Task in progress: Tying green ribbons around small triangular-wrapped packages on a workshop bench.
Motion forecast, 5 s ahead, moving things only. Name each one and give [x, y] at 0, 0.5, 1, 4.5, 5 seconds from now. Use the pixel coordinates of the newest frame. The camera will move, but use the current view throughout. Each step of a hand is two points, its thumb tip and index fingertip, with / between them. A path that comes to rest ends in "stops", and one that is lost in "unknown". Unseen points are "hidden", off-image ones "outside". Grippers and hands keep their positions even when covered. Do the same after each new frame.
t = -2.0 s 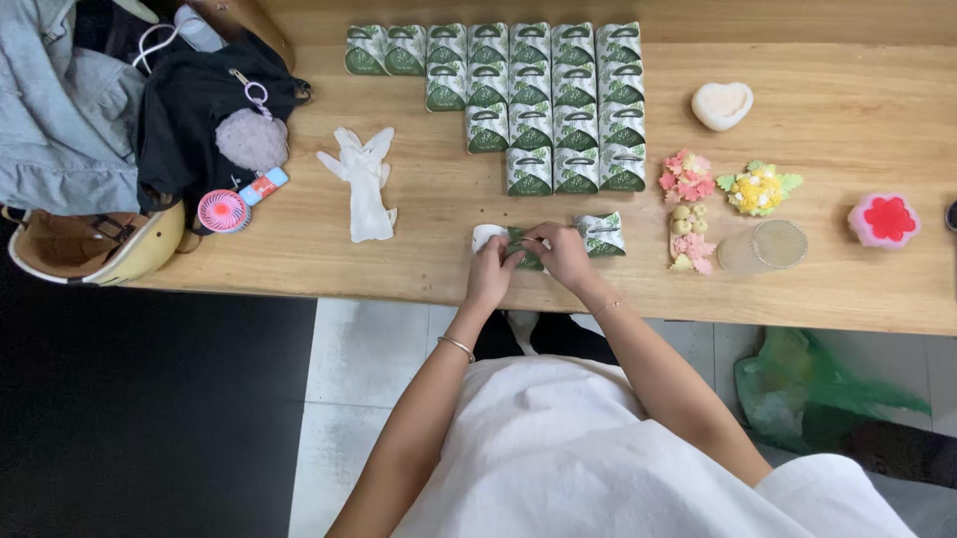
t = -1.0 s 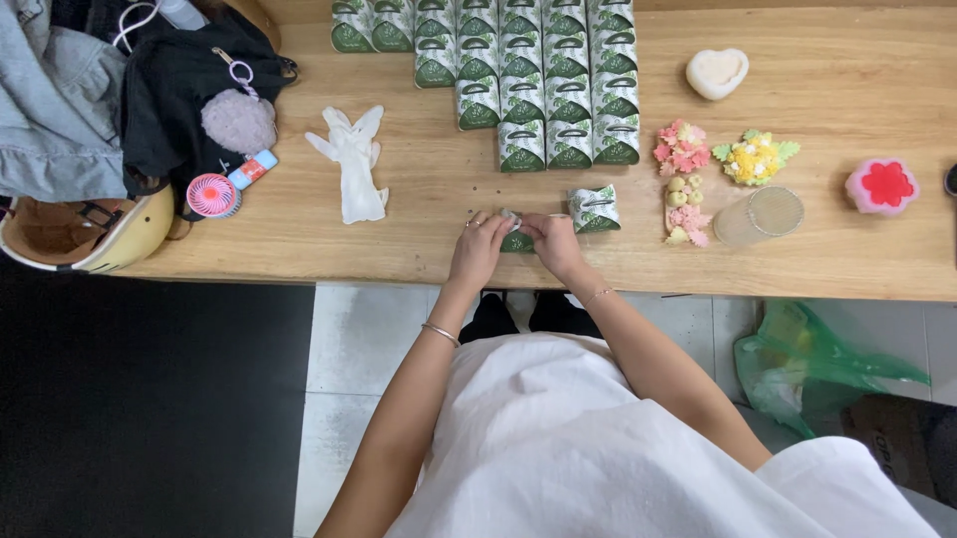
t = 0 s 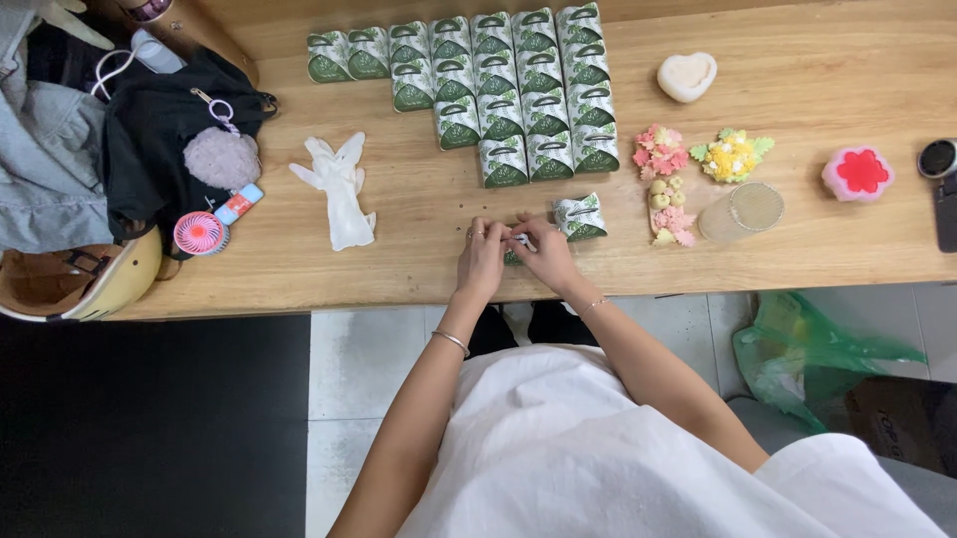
green and white leaf-print gift box: [516, 247] [518, 241] [518, 243] [490, 247] [490, 247]
right hand: [511, 243]/[514, 229] [542, 218]/[540, 205] [537, 232]/[542, 217] [609, 188]/[624, 139] unknown

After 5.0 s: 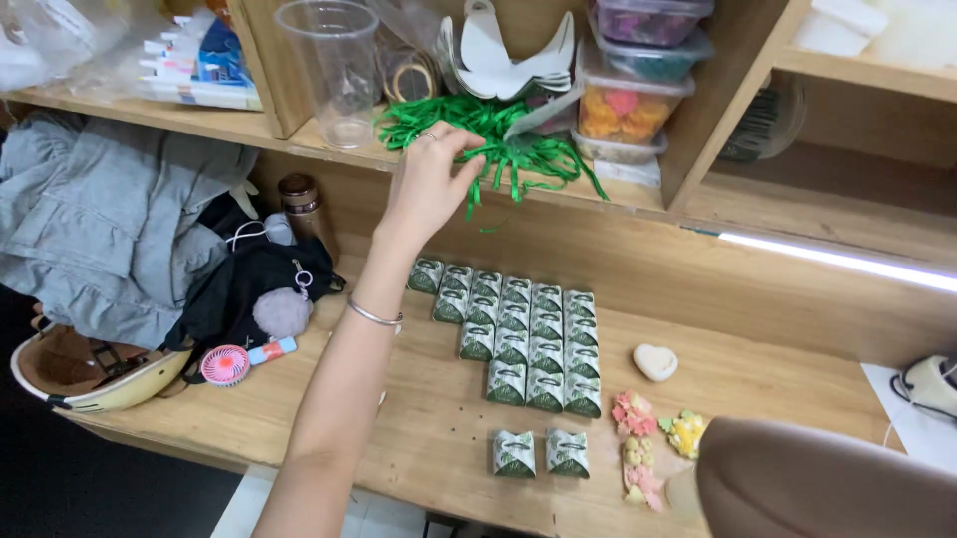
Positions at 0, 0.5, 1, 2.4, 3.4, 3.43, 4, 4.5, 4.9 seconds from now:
green and white leaf-print gift box: [514, 454] [514, 454] [514, 454] [514, 454] [536, 443] [536, 443] [539, 444] [532, 444] [531, 433]
green satin ribbon strip: hidden hidden [400, 89] [529, 459] [534, 493] [534, 493] [542, 497] [529, 451] [534, 439]
left hand: [479, 156]/[476, 142] [459, 130]/[454, 125] [381, 57]/[379, 64] [538, 434]/[537, 422] [524, 455]/[531, 446] [524, 455]/[532, 446] [529, 457]/[538, 443] [513, 435]/[506, 433] [500, 403]/[498, 408]
right hand: [676, 195]/[715, 133] [479, 158]/[494, 106] [477, 131]/[510, 91] [570, 456]/[565, 454] [534, 463]/[531, 462] [534, 463]/[530, 462] [537, 464]/[538, 463] [545, 463]/[548, 458] [572, 445]/[563, 441]

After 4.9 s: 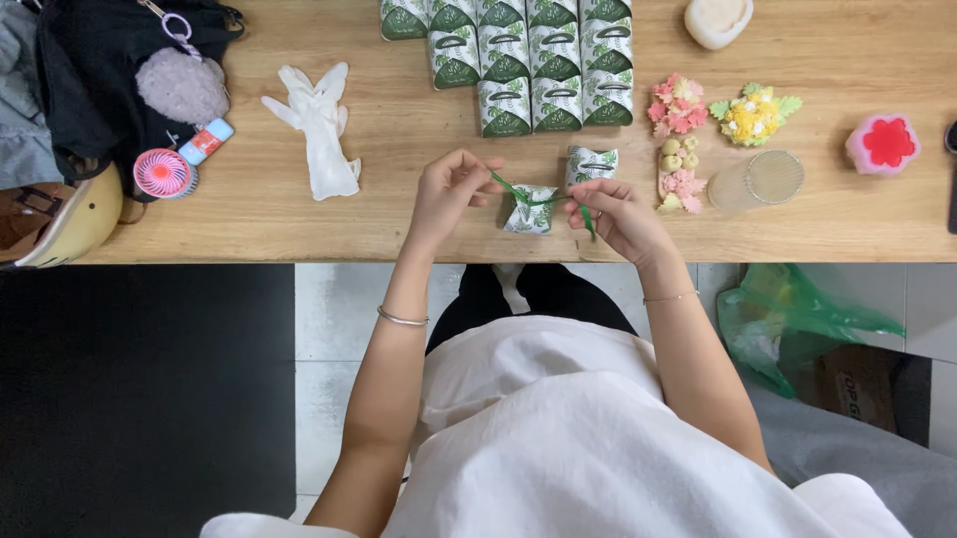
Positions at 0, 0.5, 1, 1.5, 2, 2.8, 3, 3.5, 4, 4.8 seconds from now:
green and white leaf-print gift box: [529, 211] [529, 211] [529, 211] [529, 211] [529, 211] [529, 211] [529, 211] [520, 199] [531, 232] [531, 232]
green satin ribbon strip: [535, 200] [550, 193] [554, 168] [526, 179] [521, 193] [521, 181] [517, 196] [511, 193] [510, 200] [514, 216]
left hand: [484, 168]/[483, 176] [523, 191]/[524, 160] [526, 188]/[529, 178] [530, 175]/[535, 167] [527, 194]/[519, 175] [496, 172]/[483, 163] [449, 175]/[431, 166] [411, 195]/[397, 192] [493, 202]/[477, 172] [493, 200]/[503, 209]
right hand: [583, 194]/[571, 192] [564, 184]/[559, 176] [567, 161]/[560, 162] [540, 186]/[538, 179] [535, 197]/[526, 179] [556, 190]/[557, 193] [599, 206]/[602, 210] [626, 194]/[633, 203] [544, 205]/[552, 187] [540, 207]/[538, 209]

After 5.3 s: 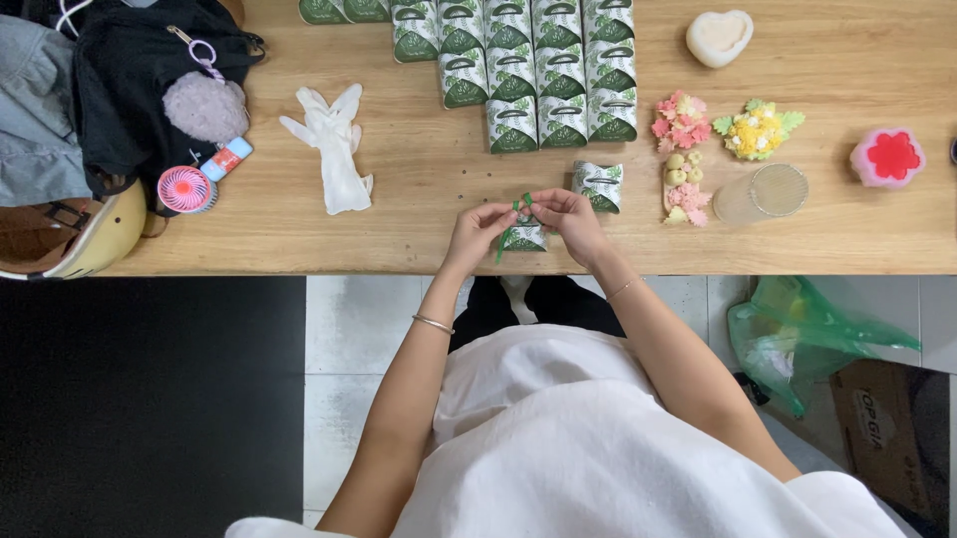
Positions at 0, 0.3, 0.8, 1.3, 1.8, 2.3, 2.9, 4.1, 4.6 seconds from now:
green satin ribbon strip: [520, 206] [520, 207] [519, 221] [516, 225] [525, 222] [529, 224] [528, 226] [523, 227] [518, 224]
left hand: [512, 215]/[518, 208] [518, 217]/[514, 212] [528, 227]/[521, 203] [520, 215]/[513, 218] [523, 220]/[514, 219] [521, 228]/[520, 223] [521, 227]/[514, 215] [538, 245]/[539, 249] [541, 250]/[540, 253]
right hand: [535, 206]/[529, 200] [534, 208]/[532, 199] [529, 218]/[524, 212] [523, 217]/[524, 212] [530, 203]/[531, 209] [529, 206]/[531, 212] [533, 203]/[532, 208] [525, 217]/[526, 219] [516, 207]/[515, 204]

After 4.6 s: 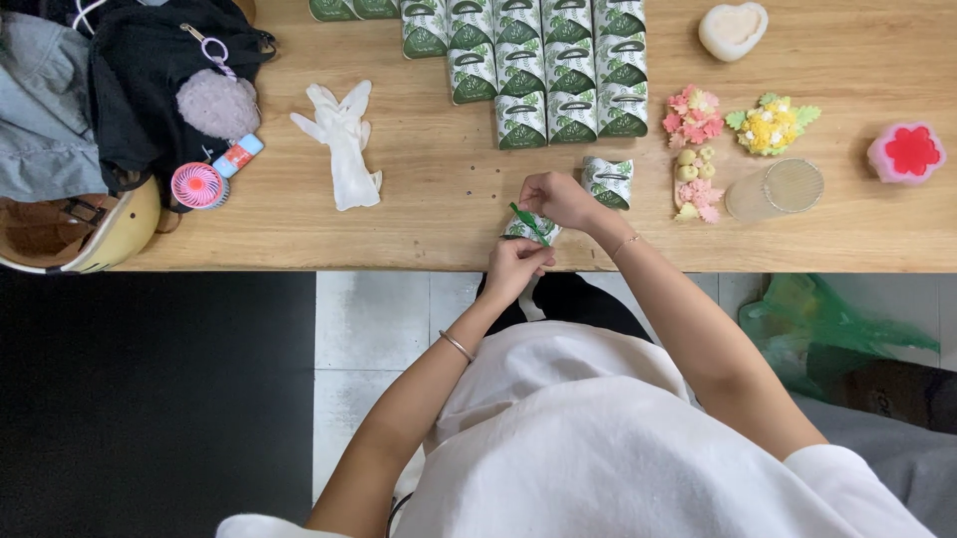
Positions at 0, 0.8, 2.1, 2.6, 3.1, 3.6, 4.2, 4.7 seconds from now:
green and white leaf-print gift box: [531, 227] [526, 230] [448, 140] [457, 138] stops
green satin ribbon strip: [528, 224] [528, 224] [441, 128] [451, 124] stops
green satin ribbon strip: hidden hidden hidden hidden hidden outside outside [834, 203]
left hand: [551, 250]/[550, 253] [551, 257]/[533, 262] [441, 146]/[425, 104] [408, 9]/outside outside outside outside unknown
right hand: [526, 207]/[525, 204] [523, 202]/[525, 197] [528, 247]/[530, 232] [501, 176]/[496, 150] outside outside outside outside

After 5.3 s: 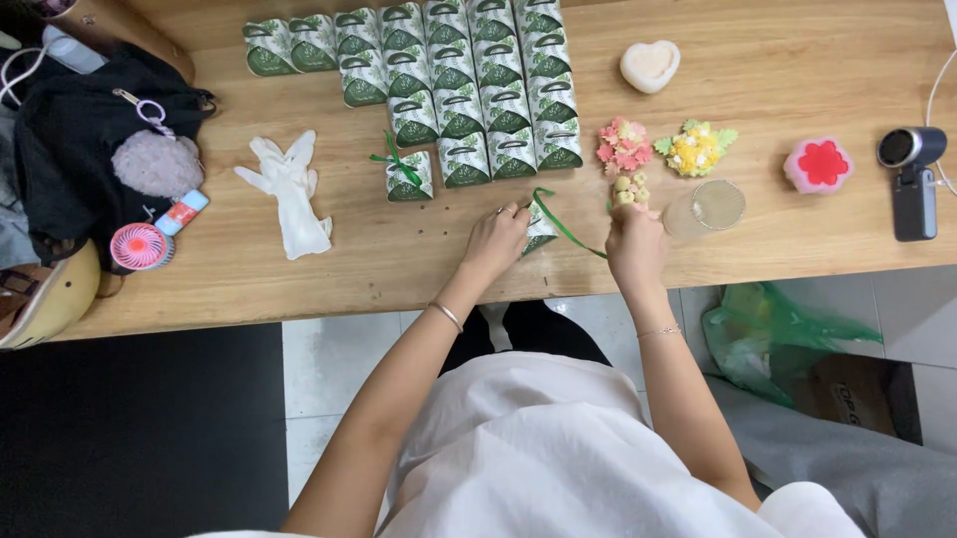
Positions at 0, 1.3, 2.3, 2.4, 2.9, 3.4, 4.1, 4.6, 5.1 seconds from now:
green and white leaf-print gift box: [537, 229] [504, 257] [477, 265] [477, 265] [477, 265] [477, 265] [477, 265] [477, 265] [481, 247]
green satin ribbon strip: [561, 226] [507, 250] [520, 206] [511, 214] [490, 228] [476, 235] [484, 243] [487, 256] [486, 240]
left hand: [522, 228]/[522, 224] [460, 241]/[464, 242] [493, 224]/[499, 221] [497, 220]/[501, 216] [494, 220]/[494, 210] [493, 239]/[481, 215] [483, 235]/[471, 223] [404, 251]/[388, 245] [403, 243]/[385, 238]
right hand: [615, 220]/[614, 209] [545, 254]/[545, 246] [529, 212]/[522, 217] [525, 213]/[517, 219] [501, 238]/[505, 224] [498, 240]/[492, 231] [502, 244]/[504, 247] [590, 257]/[594, 262] [588, 238]/[597, 234]

